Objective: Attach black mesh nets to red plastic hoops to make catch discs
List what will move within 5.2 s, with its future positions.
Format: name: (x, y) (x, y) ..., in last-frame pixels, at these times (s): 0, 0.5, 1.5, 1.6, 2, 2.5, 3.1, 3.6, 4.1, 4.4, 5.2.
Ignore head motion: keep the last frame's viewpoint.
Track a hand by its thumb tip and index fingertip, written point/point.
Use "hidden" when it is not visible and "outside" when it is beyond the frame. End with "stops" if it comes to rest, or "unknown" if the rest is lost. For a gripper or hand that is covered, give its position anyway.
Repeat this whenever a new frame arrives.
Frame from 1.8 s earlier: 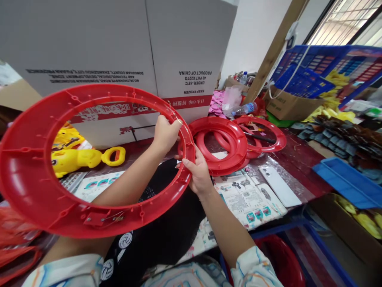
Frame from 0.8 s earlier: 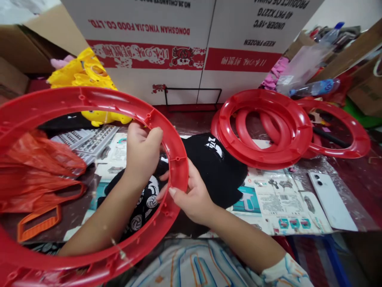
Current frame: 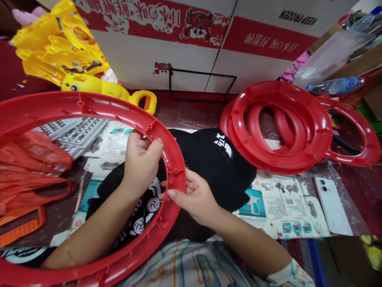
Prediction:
red plastic hoop: (75, 190) (80, 183) (87, 185) (85, 187) (77, 185) (106, 192) (124, 186) (129, 179) stops
thin LED light wire: (69, 254) (136, 209) (96, 228) (99, 212) (119, 204) (192, 217) (242, 196) (224, 206) (222, 208) (232, 200) (230, 202)
left hand: (164, 139)/(156, 134) (166, 139)/(158, 134) (166, 139)/(158, 137) (166, 139)/(158, 136) (170, 144)/(162, 138) (196, 181)/(196, 171) (203, 190)/(204, 175) (202, 187)/(203, 174) (204, 184)/(200, 176) stops
right hand: (165, 193)/(168, 175) (162, 187)/(168, 167) (166, 192)/(169, 172) (166, 196)/(170, 173) (167, 201)/(169, 174) (193, 158)/(189, 166) (197, 162)/(200, 164) (200, 175)/(199, 173) (199, 177)/(197, 179) (200, 176)/(192, 174) (198, 175)/(187, 170)

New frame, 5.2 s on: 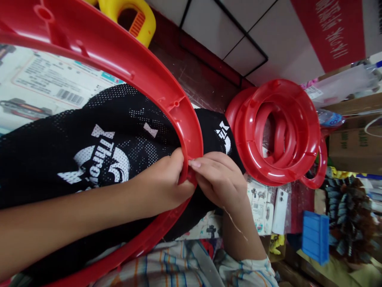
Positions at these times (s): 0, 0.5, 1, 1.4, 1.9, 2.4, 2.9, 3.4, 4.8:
red plastic hoop: (81, 151) (93, 150) (61, 150) (53, 155) (46, 155) (30, 185) (19, 214) (47, 206) (36, 216)
thin LED light wire: (233, 222) (238, 218) (237, 205) (246, 170) (307, 172) (306, 160) (258, 153) (304, 129) (229, 151)
left hand: (196, 180)/(194, 167) (190, 182)/(191, 167) (190, 180)/(189, 168) (191, 184)/(194, 169) (205, 165)/(202, 148) (201, 180)/(201, 160) (204, 208)/(206, 182) (202, 186)/(205, 169) (199, 195)/(206, 178)
right hand: (196, 172)/(187, 165) (199, 170)/(194, 167) (201, 156)/(190, 161) (192, 152)/(195, 152) (192, 154)/(197, 153) (206, 173)/(206, 169) (208, 188)/(210, 184) (215, 175)/(218, 169) (203, 179)/(205, 170)

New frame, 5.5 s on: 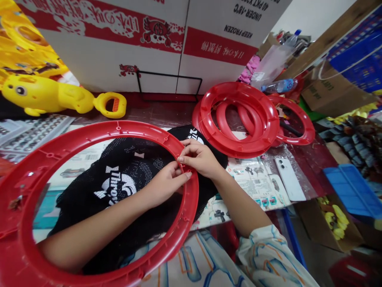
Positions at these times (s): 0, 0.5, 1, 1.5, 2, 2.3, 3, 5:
red plastic hoop: (95, 203) (99, 202) (97, 204) (100, 199) (97, 200) (100, 197) (103, 192) (129, 173)
thin LED light wire: hidden hidden hidden (210, 160) (215, 168) (211, 164) (210, 173) (225, 183)
left hand: (195, 169)/(190, 167) (194, 178)/(193, 168) (190, 182)/(188, 166) (186, 184)/(187, 168) (186, 181)/(187, 167) (185, 181)/(185, 170) (186, 181)/(186, 171) (183, 191)/(187, 180)
right hand: (174, 158)/(180, 158) (175, 158)/(180, 157) (174, 161)/(179, 159) (180, 166)/(180, 165) (183, 161)/(177, 164) (180, 160)/(177, 163) (183, 164)/(179, 167) (177, 162)/(172, 165)

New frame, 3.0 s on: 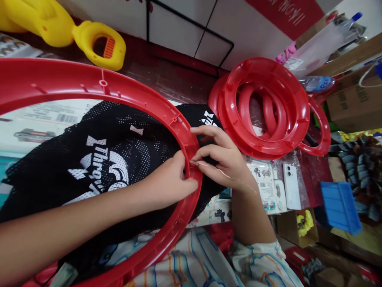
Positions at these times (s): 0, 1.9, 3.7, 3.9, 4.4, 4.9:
red plastic hoop: (84, 179) (125, 157) (114, 161) (106, 164) (92, 169) (95, 163)
thin LED light wire: (230, 177) (252, 197) (247, 181) (246, 159) (237, 159) (248, 176)
left hand: (194, 177)/(196, 165) (189, 187)/(193, 175) (190, 183)/(194, 170) (194, 184)/(195, 169) stops
right hand: (198, 159)/(193, 162) (195, 157)/(186, 159) (195, 153)/(190, 164) (198, 149)/(194, 155) (201, 152)/(200, 157) (199, 157)/(197, 166)

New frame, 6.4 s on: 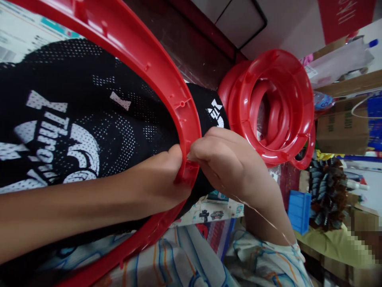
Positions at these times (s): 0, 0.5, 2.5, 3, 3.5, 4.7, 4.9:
red plastic hoop: (78, 140) (74, 137) (91, 135) (97, 140) (102, 144) (78, 140) (28, 160)
thin LED light wire: (251, 207) (272, 186) (239, 206) (234, 209) (241, 200) (287, 218) hidden
left hand: (186, 179)/(195, 173) (189, 184)/(193, 165) (185, 183)/(190, 171) unknown
right hand: (196, 154)/(189, 164) (208, 152)/(203, 163) (196, 156)/(191, 167) (189, 154)/(189, 170) (199, 156)/(183, 161) (204, 147)/(202, 145) (194, 136)/(196, 134)

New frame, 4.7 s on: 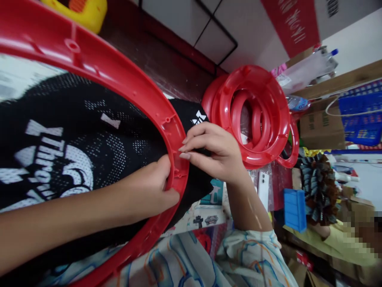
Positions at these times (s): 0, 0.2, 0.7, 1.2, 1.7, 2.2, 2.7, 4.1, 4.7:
red plastic hoop: (72, 159) (28, 181) (15, 193) outside (3, 195) (12, 200) outside outside hidden
thin LED light wire: (252, 209) hidden hidden hidden (199, 192) (226, 195) (148, 150) (146, 56) (155, 75)
left hand: (176, 188)/(181, 172) (176, 188)/(181, 173) (175, 188)/(180, 175) (178, 190)/(184, 176) (178, 191)/(182, 163) (193, 175)/(186, 167) (182, 166)/(178, 155) (189, 176)/(181, 159) (184, 158)/(180, 154)
right hand: (184, 155)/(183, 154) (176, 147)/(178, 144) (175, 148)/(176, 146) (193, 150)/(173, 149) (174, 151)/(176, 151) (179, 152)/(180, 153) (186, 154)/(184, 154) (163, 144)/(169, 141) (171, 144)/(172, 141)

